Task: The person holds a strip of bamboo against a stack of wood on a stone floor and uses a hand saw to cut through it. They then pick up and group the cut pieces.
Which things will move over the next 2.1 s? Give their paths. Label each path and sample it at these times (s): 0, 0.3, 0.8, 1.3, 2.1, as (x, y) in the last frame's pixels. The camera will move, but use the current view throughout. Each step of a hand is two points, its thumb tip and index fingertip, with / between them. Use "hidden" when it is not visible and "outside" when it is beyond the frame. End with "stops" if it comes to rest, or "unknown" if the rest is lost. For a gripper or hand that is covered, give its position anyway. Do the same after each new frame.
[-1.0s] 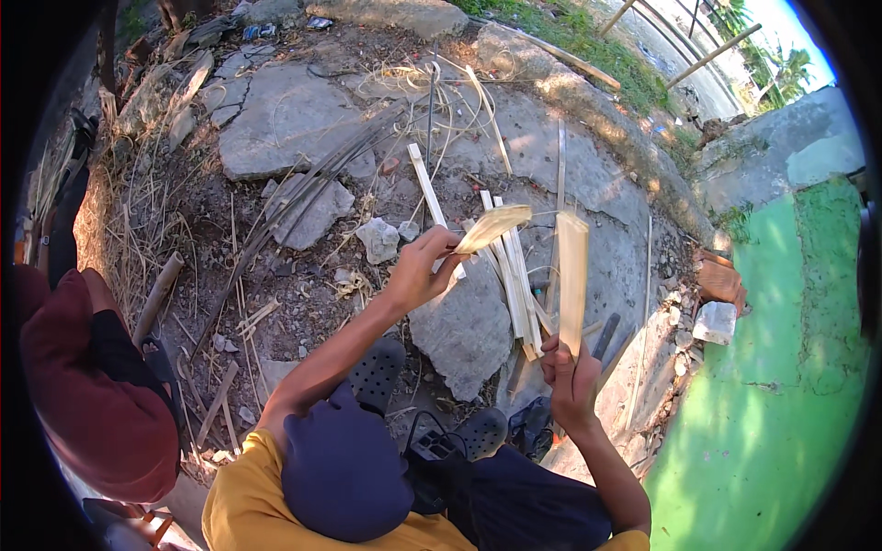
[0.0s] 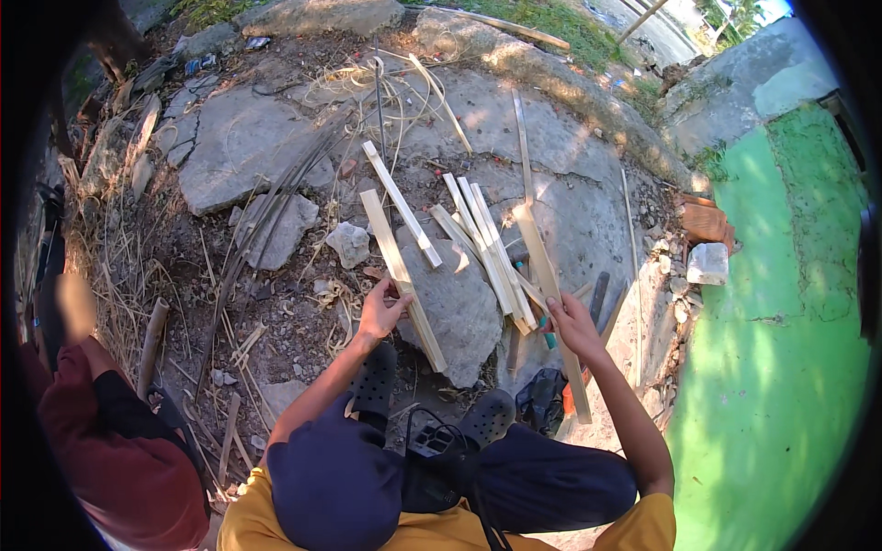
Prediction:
flat pale bamboo strip: (404, 282) (416, 298) (418, 284) (423, 289) (422, 297)
flat pale bamboo strip: (554, 309) (513, 308) (437, 285) (436, 289) (438, 302)
left hand: (409, 292)/(405, 285) (421, 304)/(413, 302) (428, 312)/(419, 295) (436, 310)/(429, 284) (430, 302)/(434, 275)
right hand: (546, 297)/(544, 290) (508, 285)/(504, 285) (436, 277)/(438, 268) (436, 278)/(437, 267) (432, 269)/(432, 257)

